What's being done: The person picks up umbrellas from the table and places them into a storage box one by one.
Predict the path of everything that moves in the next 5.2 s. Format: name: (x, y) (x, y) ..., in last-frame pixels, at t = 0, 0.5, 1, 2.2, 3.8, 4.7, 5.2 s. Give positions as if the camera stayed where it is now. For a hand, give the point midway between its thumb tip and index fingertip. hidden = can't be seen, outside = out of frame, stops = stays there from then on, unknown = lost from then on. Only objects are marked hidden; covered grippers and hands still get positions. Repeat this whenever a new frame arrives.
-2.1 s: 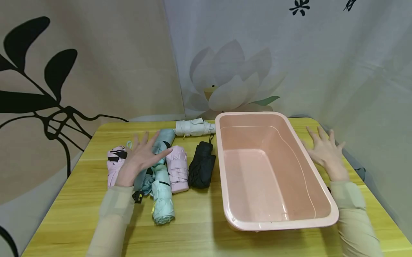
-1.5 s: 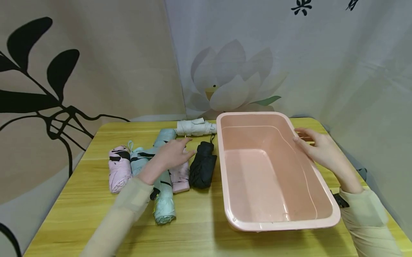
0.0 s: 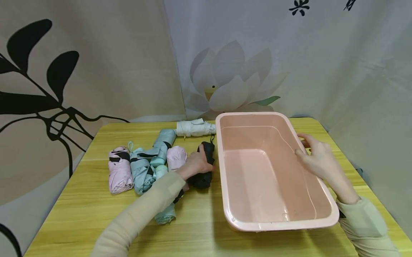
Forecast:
black folded umbrella: (203, 166) (201, 158) (197, 141) (246, 141) hidden hidden hidden
left hand: (204, 155) (202, 146) (198, 129) (251, 131) unknown

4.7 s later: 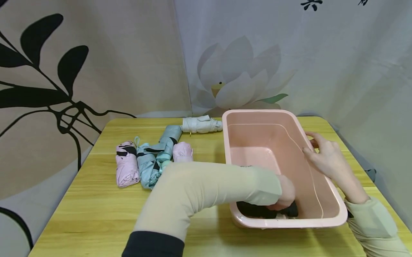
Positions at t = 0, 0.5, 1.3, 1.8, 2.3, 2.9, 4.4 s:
plain lilac folded umbrella: (183, 157) (183, 157) (183, 157) (183, 157) (183, 157) (188, 165) (194, 165)

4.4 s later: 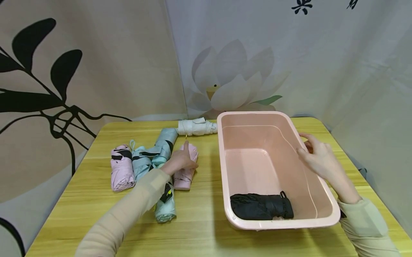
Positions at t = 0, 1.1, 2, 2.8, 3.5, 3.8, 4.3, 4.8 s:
plain lilac folded umbrella: (186, 167) (187, 163) (190, 151) (198, 141) (218, 146) (227, 147) (243, 148) (258, 152)
left hand: (188, 152) (188, 149) (191, 145) (200, 132) (222, 139) (230, 141) (245, 146) (262, 148)

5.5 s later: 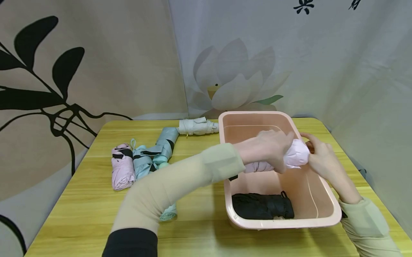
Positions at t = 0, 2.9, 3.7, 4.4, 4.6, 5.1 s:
plain lilac folded umbrella: (276, 158) (261, 182) stops
left hand: (280, 155) (291, 170) (236, 101) (202, 115) (202, 119) (202, 126)

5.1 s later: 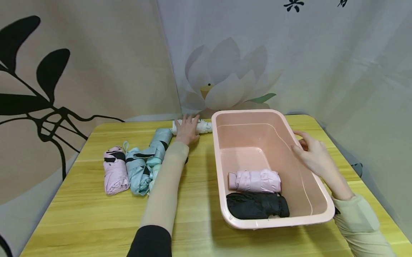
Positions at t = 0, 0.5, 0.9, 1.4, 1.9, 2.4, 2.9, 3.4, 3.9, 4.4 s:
white folded umbrella: (192, 127) (192, 128) (193, 132) (193, 133) (192, 133) (189, 122) (191, 108) (201, 99) (217, 98) (242, 104)
left hand: (195, 126) (196, 128) (195, 132) (196, 133) (195, 133) (192, 122) (194, 108) (204, 100) (218, 99) (242, 107)

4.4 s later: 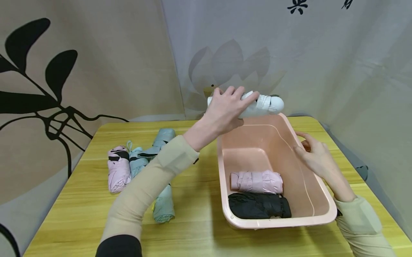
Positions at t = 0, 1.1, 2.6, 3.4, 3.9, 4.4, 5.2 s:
white folded umbrella: (245, 105) (258, 137) (258, 166) (256, 165) (249, 160) stops
left hand: (245, 108) (262, 138) (258, 152) (254, 150) unknown

